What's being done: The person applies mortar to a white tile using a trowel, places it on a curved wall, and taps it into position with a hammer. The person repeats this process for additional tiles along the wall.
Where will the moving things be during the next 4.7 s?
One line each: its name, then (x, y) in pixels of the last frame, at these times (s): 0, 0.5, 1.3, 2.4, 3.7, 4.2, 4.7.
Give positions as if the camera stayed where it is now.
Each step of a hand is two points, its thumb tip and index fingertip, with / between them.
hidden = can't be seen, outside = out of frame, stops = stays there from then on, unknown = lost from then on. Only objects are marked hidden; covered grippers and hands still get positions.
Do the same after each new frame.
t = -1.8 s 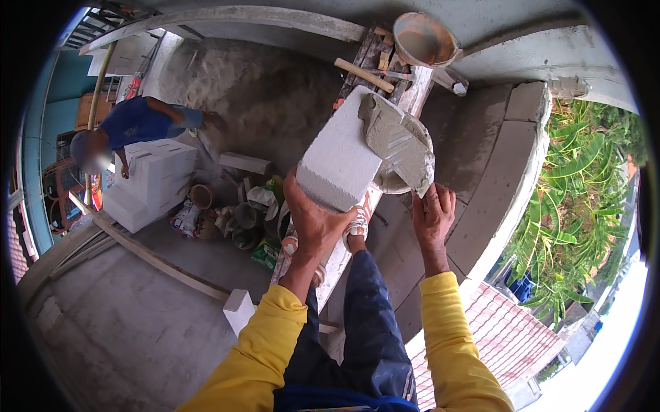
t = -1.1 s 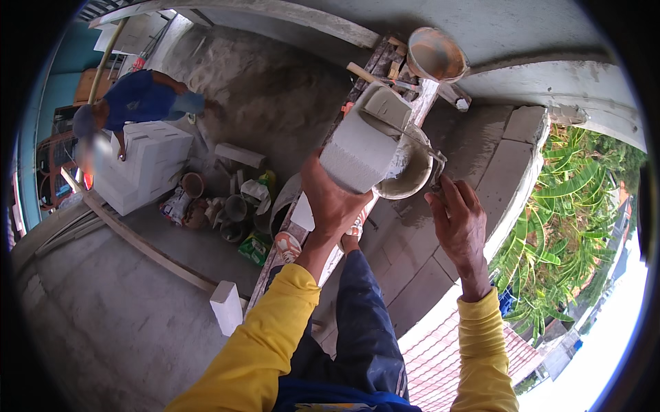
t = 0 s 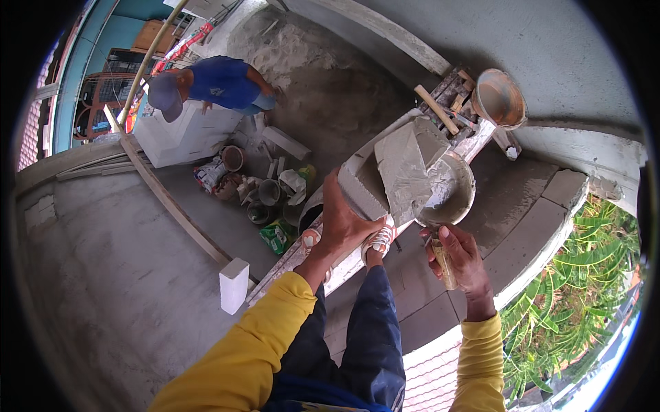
white concrete block: (373, 170) (357, 155) (347, 161) (336, 163) (491, 358) (563, 365) (571, 310)
trowel with wooden handle: (412, 196) (418, 168) (458, 207) (453, 202) stops
left hand: (381, 216)/(346, 168) (365, 205)/(323, 162) (346, 209)/(296, 177) (302, 146)/(315, 147) (460, 335)/(451, 332) unknown
right hand: (449, 228)/(429, 235) (412, 207)/(429, 196) (436, 215)/(444, 219) (336, 212)/(378, 202) outside/(493, 404) (552, 395)/(564, 390) (565, 330)/(586, 320)

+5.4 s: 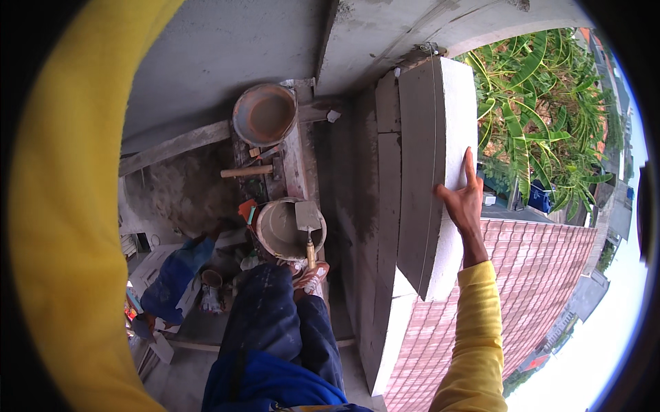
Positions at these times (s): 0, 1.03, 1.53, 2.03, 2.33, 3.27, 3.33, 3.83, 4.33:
white concrete block: (437, 175) (436, 168) (431, 178) (430, 202) (425, 209) (431, 183) (425, 174) (426, 163) (431, 168)
right hand: (440, 192)/(472, 149) (433, 173)/(467, 136) (428, 164)/(465, 135) (445, 239)/(468, 220) (447, 263)/(444, 253) (449, 258)/(442, 249) (450, 258)/(443, 249) (451, 256)/(442, 249) (455, 259)/(452, 253)

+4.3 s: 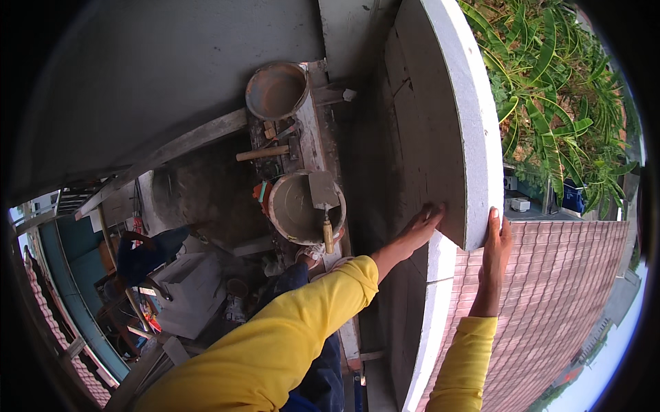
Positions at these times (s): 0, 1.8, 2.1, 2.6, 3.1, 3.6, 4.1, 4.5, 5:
white concrete block: (452, 118) (435, 126) (435, 126) (430, 108) (430, 105) (427, 105) (433, 108) (435, 131) (444, 153)
hammer with wooden handle: (265, 152) (313, 244) (356, 292) (418, 285) (419, 276) (418, 277) (421, 273) (410, 268) (425, 295)
left hand: (446, 208)/(434, 206) (279, 284)/(273, 273) (338, 256)/(325, 236) (477, 105)/(434, 78) (477, 102)/(439, 79) (475, 101)/(437, 79) (473, 100)/(434, 76) (471, 100)/(432, 75) (461, 88)/(429, 83)
right hand: (499, 213)/(494, 212) (295, 257)/(298, 250) (347, 282)/(354, 279) (427, 269)/(421, 273) (425, 260)/(423, 266) (422, 259)/(422, 263) (423, 250)/(422, 257) (414, 253)/(416, 261) (428, 277)/(426, 282)

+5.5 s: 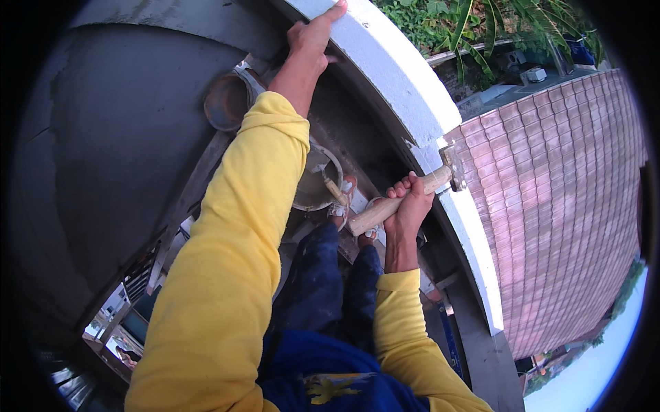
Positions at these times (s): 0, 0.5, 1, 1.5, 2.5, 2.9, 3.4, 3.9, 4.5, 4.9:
white concrete block: (384, 62) (363, 31) (352, 24) (352, 23) (391, 68) (398, 66) (387, 67) (370, 45) (426, 63) (426, 63)
hammer with wooden handle: (412, 194) (401, 234) outside outside (436, 217) (415, 197) (414, 218) (409, 268) (407, 262) (334, 254)
left hand: (339, 6)/(328, 14) (351, 7)/(330, 17) (365, 14)/(325, 23) (359, 14)/(325, 23) (345, 8)/(330, 19) (341, 6)/(319, 20) (335, 3)/(317, 15) (377, 71)/(357, 60) (390, 181)/(372, 162) (349, 282)/(341, 278)
right hand: (409, 172)/(415, 177) (387, 238)/(399, 229) outside outside (442, 195)/(440, 203) (414, 174)/(416, 181) (404, 206)/(413, 208) (397, 270)/(407, 267) (393, 265)/(401, 264) (328, 256)/(337, 256)

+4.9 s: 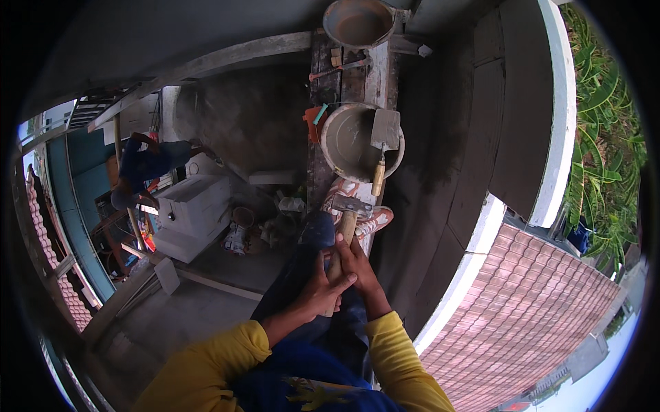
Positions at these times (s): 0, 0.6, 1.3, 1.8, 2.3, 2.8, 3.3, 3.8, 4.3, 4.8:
trowel with wooden handle: (384, 142) (383, 141) (484, 77) (477, 171) (402, 254) (371, 174) (359, 150) (366, 173) (474, 245) (489, 240)
hammer with wooden handle: (344, 237) (303, 237) (302, 222) (302, 226) (303, 226) (336, 188) (330, 184) stops
left hand: (351, 277)/(332, 265) (313, 252)/(310, 257) (307, 243)/(303, 246) (302, 247)/(297, 250) (293, 246)/(292, 226) (313, 194)/(315, 177) (295, 291)/(288, 276) (312, 324)/(304, 298) (303, 300)/(300, 274) (292, 282)/(293, 259)
right hand: (342, 235)/(342, 239) (379, 179)/(393, 180) (464, 91)/(474, 100) (448, 187)/(456, 194) (385, 272)/(395, 271) (371, 191)/(381, 189) (366, 167)/(375, 167) (369, 196)/(372, 199) (438, 261)/(445, 258) (457, 258)/(471, 257)

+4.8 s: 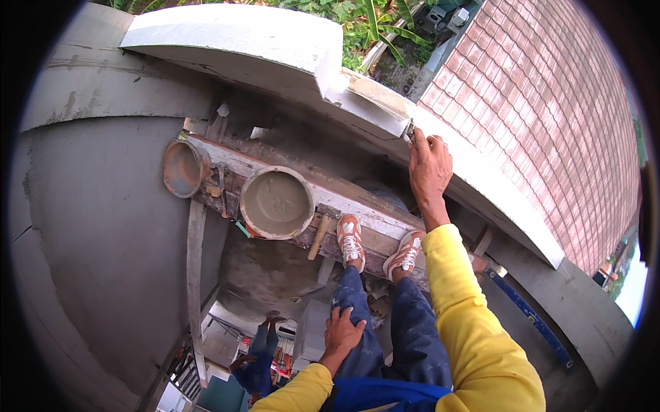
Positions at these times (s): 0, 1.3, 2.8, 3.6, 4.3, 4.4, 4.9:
trowel with wooden handle: (387, 106) (496, 185) (527, 217) (278, 196) (296, 205) (301, 206) (505, 218)
left hand: (364, 322)/(349, 307) (371, 328)/(356, 314) (377, 326)/(362, 314) (382, 322)/(368, 316) (379, 325)/(365, 318) (377, 326)/(363, 318) (359, 330)/(349, 320)
right hand: (414, 147)/(418, 129) (498, 225)/(503, 208) (502, 232)/(507, 236) (287, 207)/(297, 201) (314, 232)/(319, 226) (319, 237)/(324, 232) (467, 227)/(475, 226)

